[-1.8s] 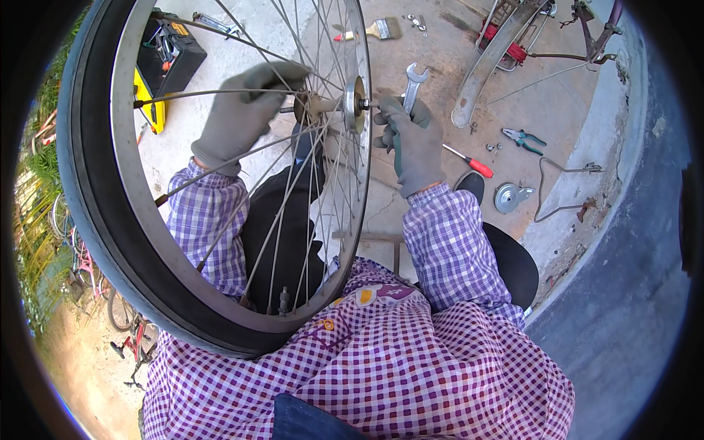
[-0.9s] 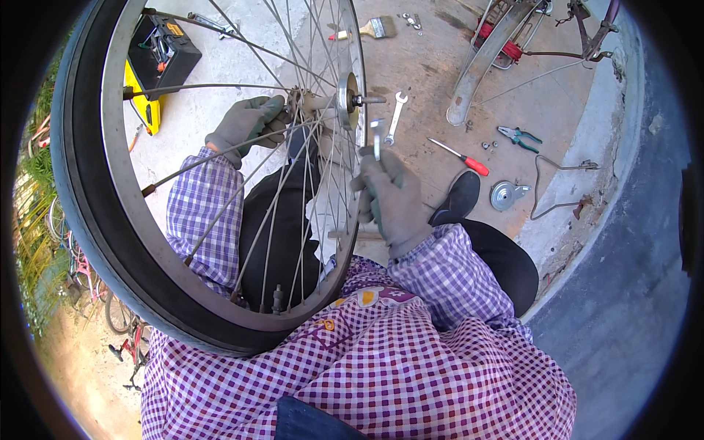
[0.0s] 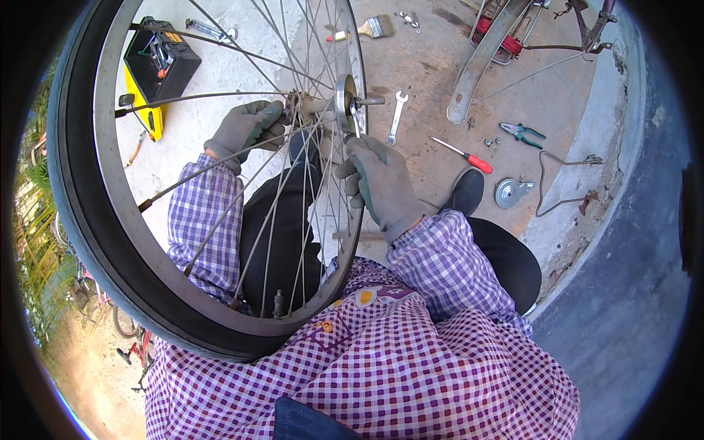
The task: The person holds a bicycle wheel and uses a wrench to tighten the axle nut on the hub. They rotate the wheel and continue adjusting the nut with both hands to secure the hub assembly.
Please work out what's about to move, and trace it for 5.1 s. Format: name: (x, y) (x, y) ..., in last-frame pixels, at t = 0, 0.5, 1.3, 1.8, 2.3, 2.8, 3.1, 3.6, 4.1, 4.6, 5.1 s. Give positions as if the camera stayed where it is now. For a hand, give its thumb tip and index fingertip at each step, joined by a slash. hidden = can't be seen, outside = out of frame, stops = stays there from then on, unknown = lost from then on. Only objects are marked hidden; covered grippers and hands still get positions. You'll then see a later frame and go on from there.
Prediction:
spoked bicycle wheel: (305, 107) (304, 104) (305, 103) (306, 103) (304, 97) (298, 112) (314, 80) (305, 93) (299, 94) (289, 94) (284, 94)
large silver open-end wrench: (359, 134) (359, 131) (359, 130) (364, 130) (366, 113) (392, 106) (419, 75) (407, 85) (389, 84) (377, 81) (373, 78)
left hand: (279, 103)/(283, 118) (279, 100)/(283, 114) (278, 100)/(283, 108) (278, 100)/(284, 108) (277, 92)/(283, 106) (274, 109)/(279, 122) (284, 77)/(289, 91) (277, 89)/(283, 101) (275, 89)/(282, 100) (267, 87)/(273, 103) (261, 88)/(266, 104)
right hand: (353, 144)/(344, 153) (353, 144)/(348, 139) (352, 142)/(345, 138) (358, 141)/(354, 134) (368, 126)/(372, 108) (369, 104)/(369, 106) (396, 76)/(394, 74) (381, 88)/(383, 80) (357, 93)/(363, 81) (350, 92)/(353, 76) (341, 89)/(348, 74)

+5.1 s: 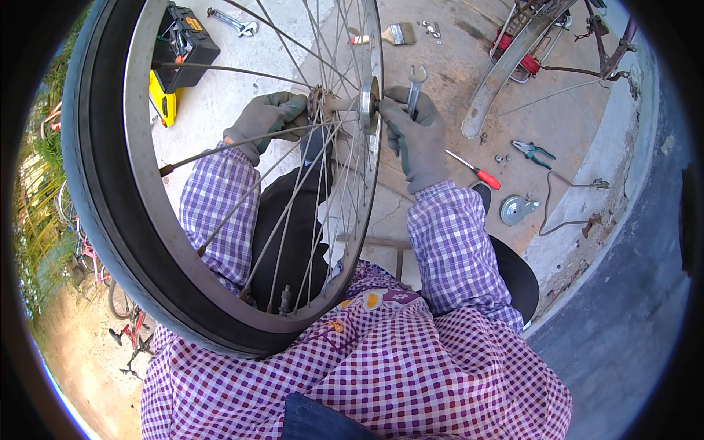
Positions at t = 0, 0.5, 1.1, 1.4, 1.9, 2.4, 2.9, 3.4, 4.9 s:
spoked bicycle wheel: (327, 106) (325, 104) (325, 105) (324, 106) (299, 110) (298, 111) (297, 110) (297, 111) (324, 108)
large silver open-end wrench: (412, 102) (413, 101) (415, 101) (413, 103) (380, 133) (346, 147) (344, 143) (344, 142) (374, 140)
left hand: (302, 96)/(304, 112) (301, 95)/(304, 111) (302, 96)/(305, 109) (301, 97)/(303, 110) (276, 107)/(281, 115) (274, 110)/(280, 112) (275, 111)/(278, 111) (275, 113)/(279, 111) (301, 114)/(304, 108)
right hand: (385, 110)/(389, 95) (385, 113)/(391, 91) (386, 109)/(394, 89) (385, 106)/(392, 93) (366, 139)/(365, 134) (338, 167)/(343, 144) (335, 164)/(343, 140) (336, 162)/(343, 137) (371, 157)/(371, 133)

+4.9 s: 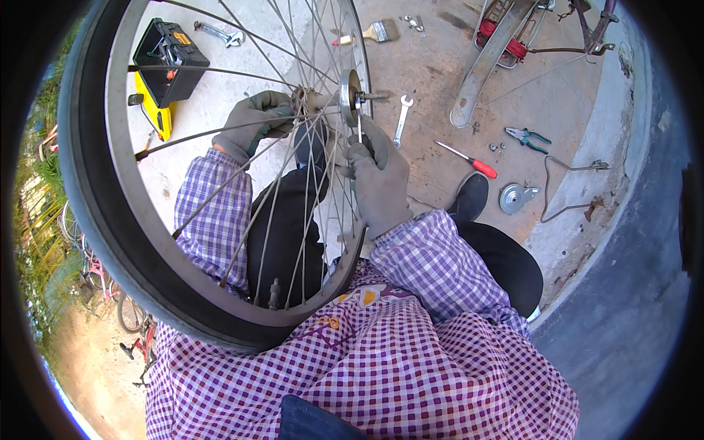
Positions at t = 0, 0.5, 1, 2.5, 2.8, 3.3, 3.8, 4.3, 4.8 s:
spoked bicycle wheel: (310, 102) (337, 105) (348, 116) (343, 122) (343, 119) (339, 124) (337, 123) (336, 120) (320, 129)
large silver open-end wrench: (360, 134) (384, 133) (391, 150) (383, 153) (385, 153) (381, 157) (380, 157) (380, 153) (366, 152)
left hand: (286, 110)/(290, 104) (318, 111)/(318, 107) (339, 147)/(327, 143) (384, 203)/(375, 178) (382, 208)/(366, 187) (373, 213)/(355, 183) (375, 215)/(362, 191) (375, 211)/(371, 189) (335, 181)/(333, 160)
right hand: (356, 152)/(358, 126) (381, 136)/(383, 119) (385, 151)/(389, 134) (381, 148)/(381, 135) (381, 146)/(380, 136) (376, 149)/(376, 141) (377, 147)/(381, 141) (376, 144)/(380, 137) (368, 153)/(367, 140)

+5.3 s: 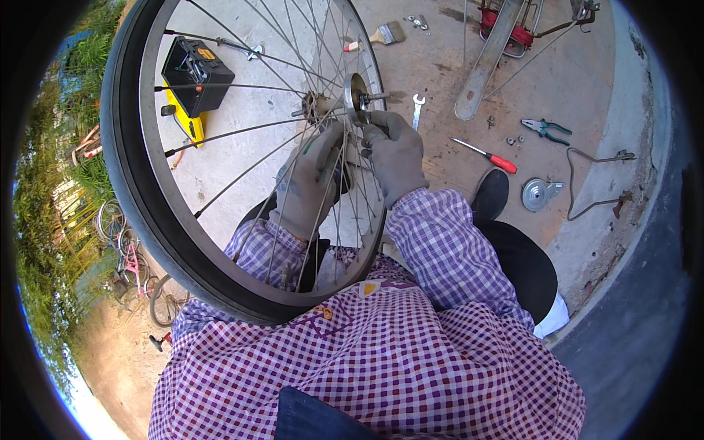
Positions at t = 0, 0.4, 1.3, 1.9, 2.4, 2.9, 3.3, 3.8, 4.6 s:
spoked bicycle wheel: (321, 106) (322, 105) (329, 104) (334, 103) (348, 99) (351, 101) (347, 100) (353, 90) (340, 95)
large silver open-end wrench: (368, 130) (369, 128) (375, 127) (377, 127) (386, 126) (388, 139) (381, 137) (387, 128) (375, 130)
left hand: (331, 153)/(336, 126) (354, 157)/(347, 141) (362, 162)/(360, 139) (364, 161)/(366, 135) (376, 157)/(377, 129) (384, 175)/(382, 135) (379, 174)/(379, 133) (398, 150)/(395, 134) (382, 147)/(383, 133)
right hand: (369, 129)/(367, 118) (369, 127)/(369, 118) (379, 129)/(378, 115) (379, 128)/(377, 117) (387, 121)/(387, 112) (385, 114)/(384, 112) (378, 113)/(380, 111) (384, 105)/(386, 102) (373, 110)/(375, 105)

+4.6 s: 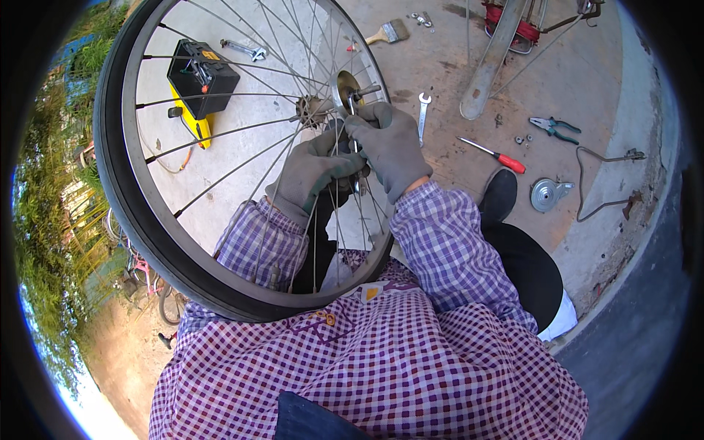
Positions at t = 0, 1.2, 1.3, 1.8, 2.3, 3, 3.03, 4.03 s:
spoked bicycle wheel: (316, 110) (305, 124) (306, 121) (321, 105) (324, 95) (344, 95) (343, 94) (359, 92)
large silver open-end wrench: (354, 141) (356, 152) (357, 149) (365, 137) (371, 130) (394, 138) (394, 138) (410, 138)
left hand: (359, 158)/(362, 144) (344, 190)/(338, 155) (349, 185)/(339, 146) (374, 195)/(370, 157) (373, 190)/(379, 157) (399, 205)/(400, 168) (398, 204)/(400, 168) (411, 204)/(413, 168)
right hand: (349, 122)/(353, 116) (348, 129)/(348, 125) (349, 126)/(347, 123) (362, 113)/(363, 113) (387, 90)/(382, 102) (396, 78)/(395, 89) (396, 79)/(395, 89) (415, 79)/(411, 87)

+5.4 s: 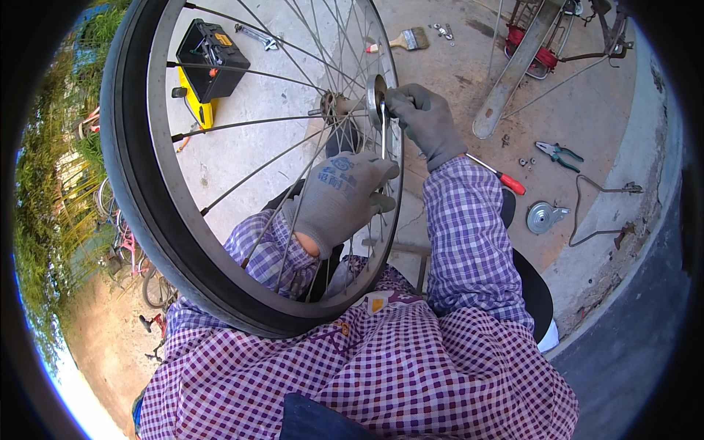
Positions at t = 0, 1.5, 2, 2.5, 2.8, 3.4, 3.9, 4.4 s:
spoked bicycle wheel: (340, 107) (293, 137) (282, 141) (296, 130) (297, 130) (300, 126) (288, 131) (280, 131)
large silver open-end wrench: (384, 144) (337, 167) (348, 162) (381, 111) (382, 108) (388, 106) (386, 117) (344, 148)
left hand: (388, 204)/(388, 174) (347, 221)/(347, 198) (341, 215)/(343, 195) (350, 205)/(356, 186) (352, 205)/(356, 185) (357, 202)/(358, 182) (345, 192)/(344, 179) (333, 188)/(328, 179)
right hand: (388, 97)/(389, 101) (338, 130)/(348, 159) (332, 166)/(335, 172) (358, 105)/(363, 116) (360, 104)/(364, 116) (366, 101)/(369, 113) (370, 117)/(371, 126) (340, 158)/(338, 156)

